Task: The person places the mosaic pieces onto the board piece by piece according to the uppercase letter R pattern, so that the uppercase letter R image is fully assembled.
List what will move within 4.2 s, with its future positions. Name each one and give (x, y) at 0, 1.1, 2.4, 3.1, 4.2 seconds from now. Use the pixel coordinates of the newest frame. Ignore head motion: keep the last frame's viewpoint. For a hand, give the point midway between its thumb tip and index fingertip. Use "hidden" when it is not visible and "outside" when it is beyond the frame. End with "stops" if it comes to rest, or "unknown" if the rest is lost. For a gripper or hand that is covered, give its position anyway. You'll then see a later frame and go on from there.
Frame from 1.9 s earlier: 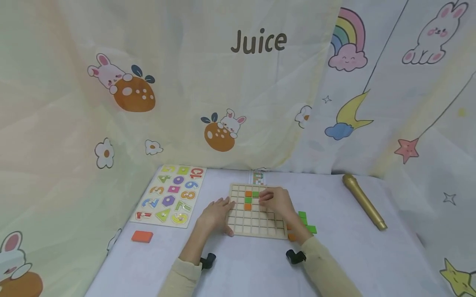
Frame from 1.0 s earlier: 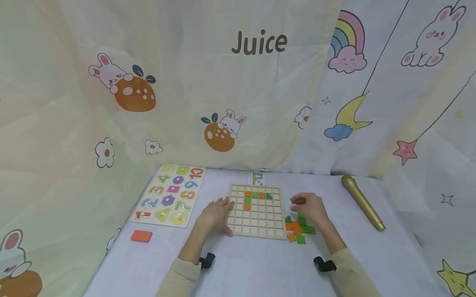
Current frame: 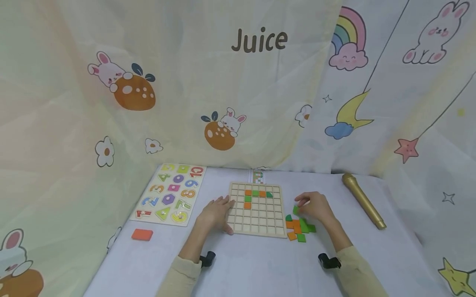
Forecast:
light green square tile: (297, 210) (264, 204) (255, 206) stops
right hand: (299, 206) (267, 200) (257, 204) (262, 204) (293, 216)

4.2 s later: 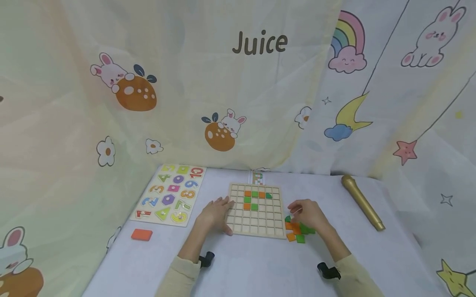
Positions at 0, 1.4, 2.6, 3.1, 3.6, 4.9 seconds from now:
orange square tile: (295, 225) (287, 213) (262, 207) stops
right hand: (293, 217) (289, 208) (264, 203) (264, 205) (273, 204) (293, 218)

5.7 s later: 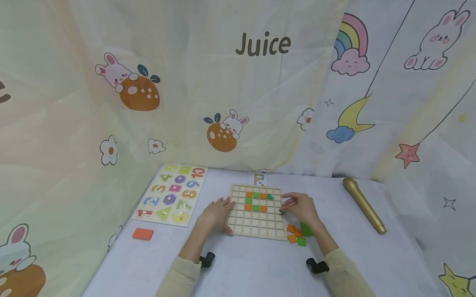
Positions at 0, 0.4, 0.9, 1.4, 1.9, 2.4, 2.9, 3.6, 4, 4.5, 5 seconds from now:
dark green quarter-circle tile: (283, 212) (275, 211) (271, 209) stops
light green square tile: hidden hidden hidden hidden hidden hidden hidden (305, 225) (305, 225) (305, 225) (296, 216)
right hand: (284, 204) (279, 204) (275, 204) (275, 205) (275, 205) (275, 205) (277, 204) (295, 212) (309, 223) (308, 223) (300, 212)

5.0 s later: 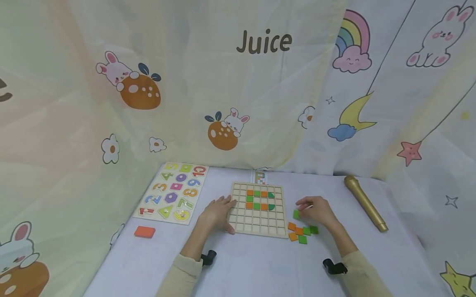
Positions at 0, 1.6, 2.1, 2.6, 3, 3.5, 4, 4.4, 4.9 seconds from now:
light green square tile: (297, 214) (271, 200) stops
light green square tile: (314, 229) (314, 229) (314, 229) (314, 229) (314, 229) (314, 231) (314, 230) (315, 229) (307, 219)
right hand: (301, 211) (275, 197) (279, 198) (289, 202) (297, 213) (310, 232) (315, 230) (315, 228) (306, 215)

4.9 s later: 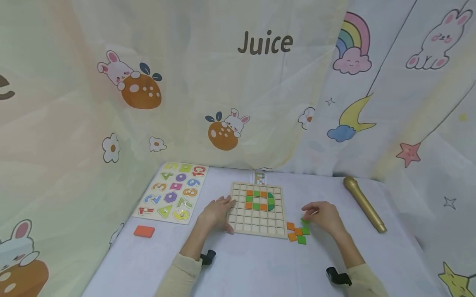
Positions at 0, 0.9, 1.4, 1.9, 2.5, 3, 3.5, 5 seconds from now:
light green square tile: (306, 219) (276, 213) (263, 212) (255, 212) (248, 212) stops
right hand: (306, 216) (279, 208) (265, 208) (257, 208) (251, 208) (251, 210) (257, 207) (293, 226)

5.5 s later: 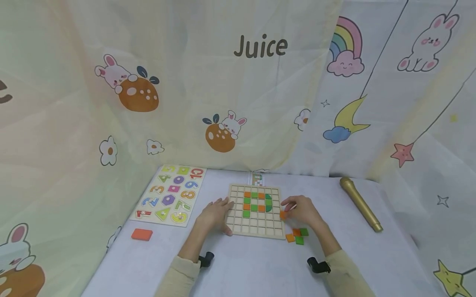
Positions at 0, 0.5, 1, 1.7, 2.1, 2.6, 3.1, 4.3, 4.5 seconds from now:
orange square tile: (283, 214) (270, 212) (261, 213) (254, 214) stops
right hand: (286, 212) (273, 208) (263, 208) (256, 210) (256, 211) (263, 209) (282, 209) (294, 229) (292, 226)

